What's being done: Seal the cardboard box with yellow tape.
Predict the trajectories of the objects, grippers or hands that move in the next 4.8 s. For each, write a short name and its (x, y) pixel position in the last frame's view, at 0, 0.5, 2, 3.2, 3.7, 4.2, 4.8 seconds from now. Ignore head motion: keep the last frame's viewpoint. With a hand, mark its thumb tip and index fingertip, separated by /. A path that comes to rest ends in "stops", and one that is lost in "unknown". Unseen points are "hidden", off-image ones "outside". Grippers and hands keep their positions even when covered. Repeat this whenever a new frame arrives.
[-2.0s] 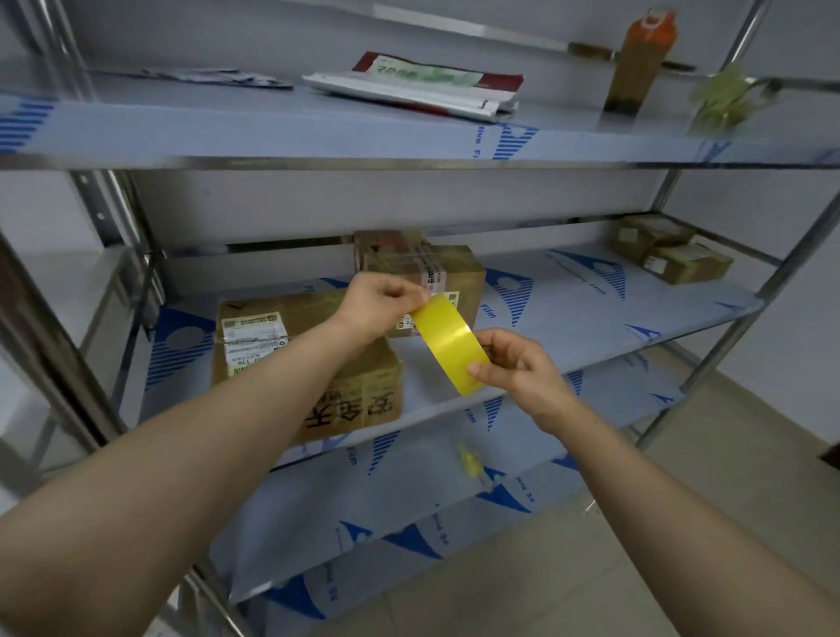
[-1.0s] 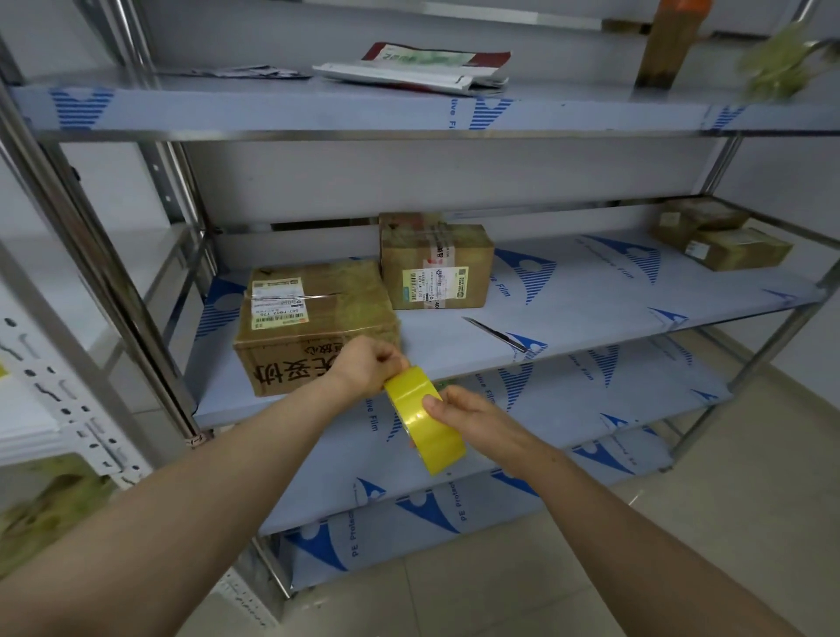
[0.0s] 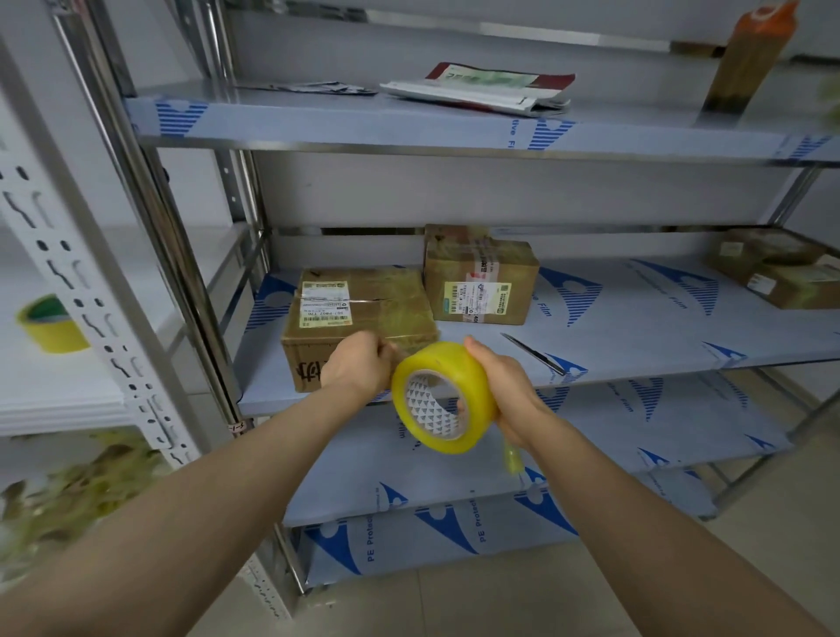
yellow tape roll: (444, 397) (425, 406) (457, 397) (394, 300) (371, 296) (375, 300) (374, 302)
left hand: (387, 340)/(384, 365) (310, 325)/(277, 329) (403, 375)/(401, 386) (286, 256)/(265, 253) (280, 282)/(269, 279) (278, 299)/(274, 302) (303, 280)/(295, 302)
right hand: (458, 339)/(447, 364) (413, 342)/(426, 346) (470, 338)/(471, 343) (385, 263)/(384, 265) (339, 249)/(335, 253) (342, 246)/(342, 256) (333, 247)/(339, 260)

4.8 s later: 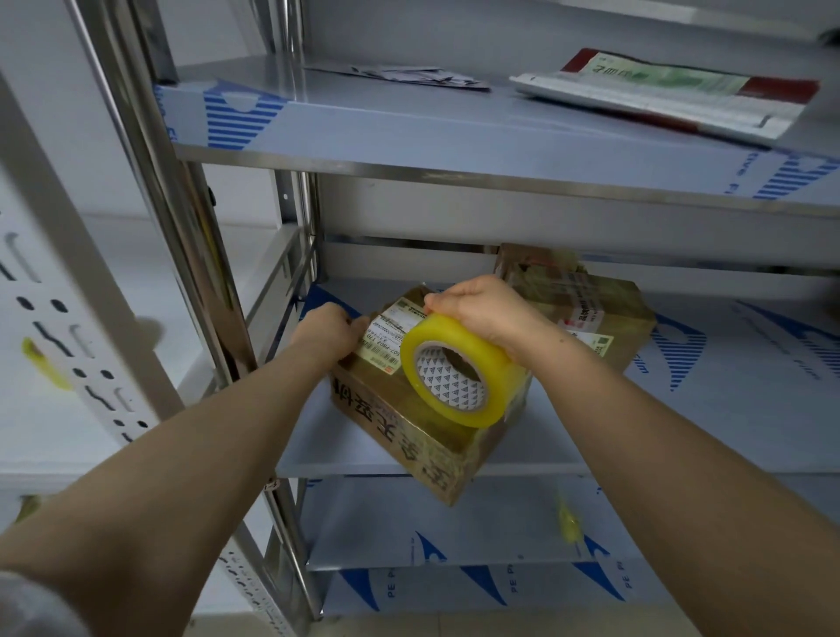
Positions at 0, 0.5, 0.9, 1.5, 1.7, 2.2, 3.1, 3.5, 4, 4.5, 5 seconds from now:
yellow tape roll: (462, 370) (466, 365) (545, 402) (563, 463) (559, 470) (537, 483) (534, 482) (531, 480) (525, 482) (526, 478) (521, 476)
cardboard box with black Chinese lettering: (423, 391) (431, 393) (436, 389) stops
left hand: (363, 313)/(351, 338) (364, 310)/(359, 332) (369, 310)/(363, 335) (371, 310)/(363, 335) (370, 311)/(363, 336) (366, 318)/(355, 321) (473, 351)/(408, 308) (412, 324)/(370, 311) (510, 377)/(468, 331) (420, 327)/(365, 298) (495, 375)/(458, 335)
right hand: (418, 293)/(420, 306) (474, 322)/(462, 362) (522, 352)/(532, 363) (531, 392)/(546, 418) (526, 401)/(541, 425) (514, 418)/(522, 434) (514, 419)/(516, 436) (513, 417)/(517, 436) (505, 418)/(508, 435) stops

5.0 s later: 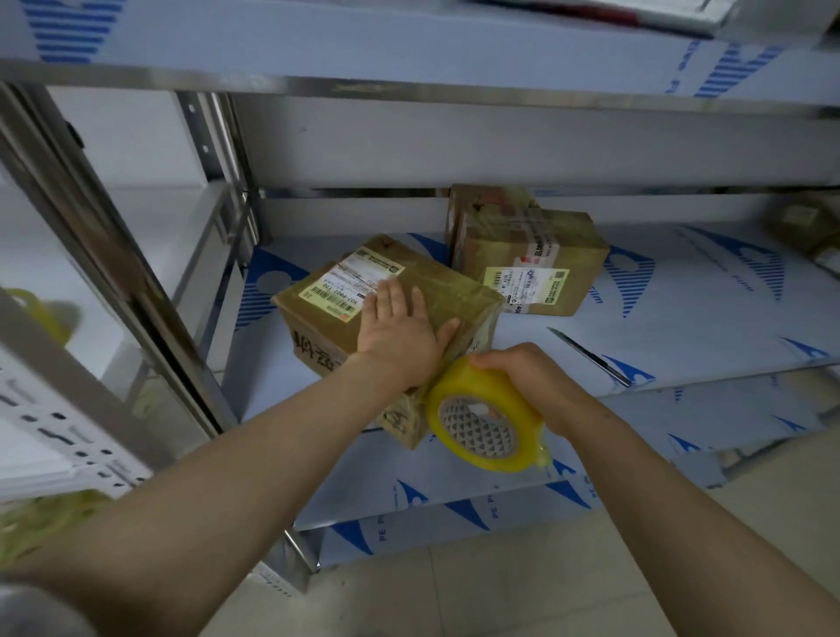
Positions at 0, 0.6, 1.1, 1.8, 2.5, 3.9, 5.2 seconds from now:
yellow tape roll: (484, 414) (478, 420) (477, 419) (558, 331) (441, 221) (478, 373) (489, 373)
cardboard box with black Chinese lettering: (388, 335) (388, 335) (388, 333) (436, 348) (448, 328) (454, 314) (439, 312)
left hand: (452, 319)/(412, 283) (445, 356)/(419, 310) (432, 386)/(430, 345) (440, 267)/(451, 273) (369, 231)/(379, 240) (430, 194)/(401, 208) (428, 198)/(390, 232)
right hand: (463, 356)/(468, 370) (460, 358)/(470, 369) (462, 357)/(472, 368) (605, 281)/(553, 285) (422, 140)/(407, 177) (465, 315)/(465, 361) (479, 318)/(486, 358)

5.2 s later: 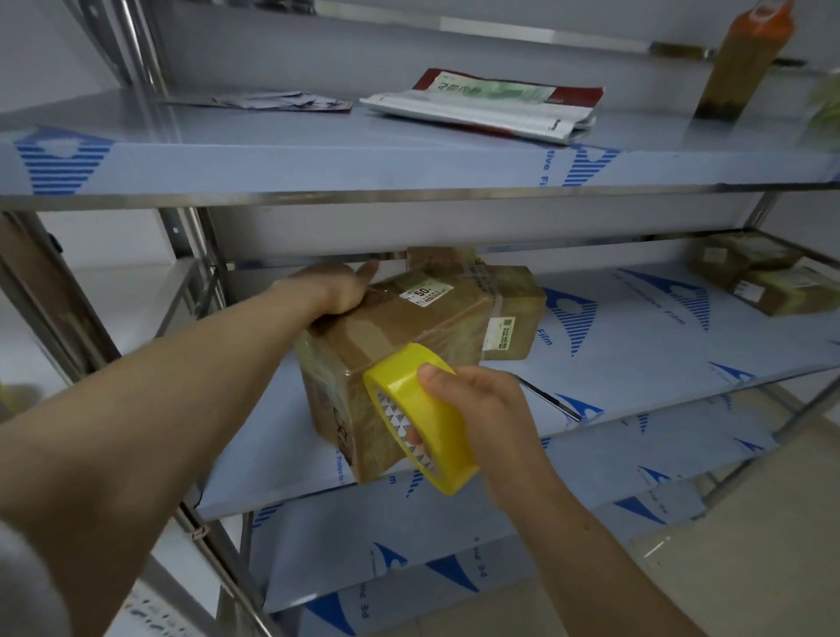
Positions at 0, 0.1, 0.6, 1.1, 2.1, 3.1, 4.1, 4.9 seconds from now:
yellow tape roll: (421, 418) (420, 408) (418, 404) (404, 362) (289, 312) (438, 501) (414, 534) (408, 528)
cardboard box with black Chinese lettering: (394, 365) (390, 364) (390, 365) (394, 424) (354, 403) (392, 400) stops
left hand: (376, 265)/(347, 295) (362, 267)/(342, 292) (419, 294)/(358, 273) (307, 319)/(312, 322) (265, 337)/(292, 348) (293, 332)/(310, 335) (294, 329)/(295, 328) (374, 325)/(333, 302)
right hand: (412, 370)/(416, 405) (416, 365)/(421, 402) (415, 354)/(412, 392) (396, 324)/(371, 329) (273, 281)/(300, 303) (415, 438)/(435, 471) (410, 488)/(438, 541) (406, 476)/(437, 521)

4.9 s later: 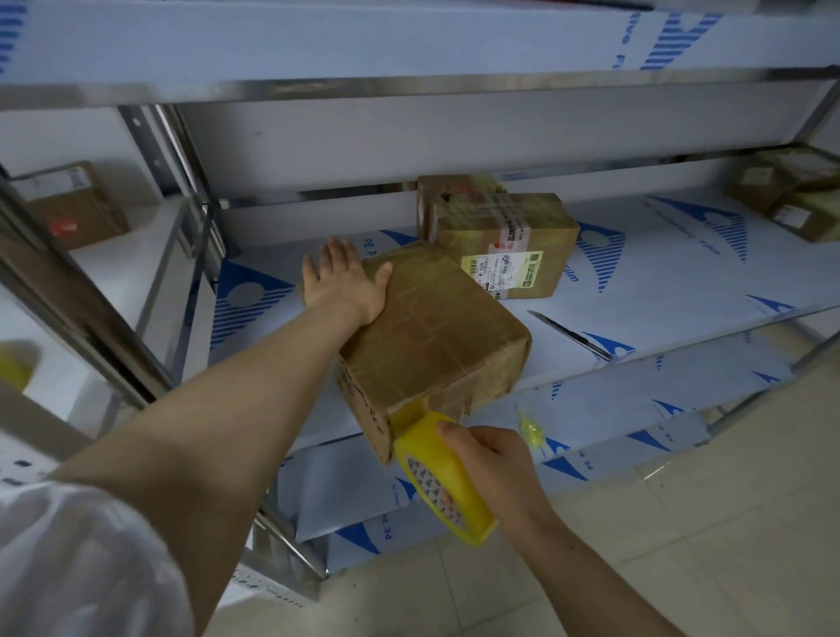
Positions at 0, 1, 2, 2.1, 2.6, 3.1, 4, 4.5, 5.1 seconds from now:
yellow tape roll: (445, 477) (438, 474) (433, 471) (436, 467) (460, 459) (372, 231) (321, 211) (397, 306) (388, 379)
cardboard box with black Chinese lettering: (423, 344) (423, 344) (423, 344) (423, 344) (418, 338) (394, 330) (370, 329) (367, 343) (394, 306)
left hand: (392, 265)/(343, 241) (406, 295)/(346, 266) (450, 324)/(401, 286) (398, 294)/(363, 264) (325, 276)/(330, 288) (275, 271)/(314, 291) (278, 229)/(306, 236) (281, 229)/(306, 230) (285, 214)/(292, 221)
right hand: (439, 425)/(476, 470) (433, 413)/(467, 449) (429, 406)/(441, 437) (430, 404)/(446, 437) (444, 395)/(454, 425) (329, 127)/(335, 169) (296, 122)/(303, 188) (351, 194)/(364, 267) (385, 326)/(384, 370)

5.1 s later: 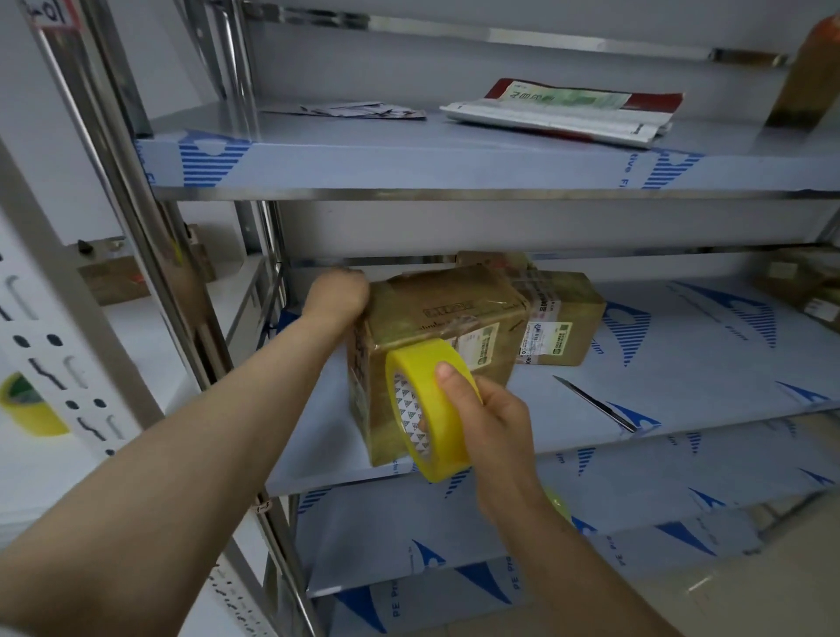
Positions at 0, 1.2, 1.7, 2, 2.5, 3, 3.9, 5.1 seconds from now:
yellow tape roll: (432, 408) (437, 408) (438, 402) (443, 404) (395, 337) (390, 310) (484, 490) (456, 519)
cardboard box with black Chinese lettering: (436, 355) (435, 352) (427, 350) (426, 350) (444, 422) (435, 417) (456, 402) (458, 400)
left hand: (352, 274)/(355, 280) (425, 265)/(382, 273) (394, 251)/(380, 279) (356, 288)/(366, 308) (347, 339)/(360, 338) (355, 330)/(378, 338) (358, 328)/(368, 342) (453, 363)/(402, 331)
right hand: (432, 365)/(429, 400) (436, 363)/(448, 404) (444, 364)/(448, 401) (441, 349)/(439, 382) (368, 294)/(383, 314) (379, 274)/(384, 303) (468, 440)/(477, 494) (462, 470)/(486, 529)

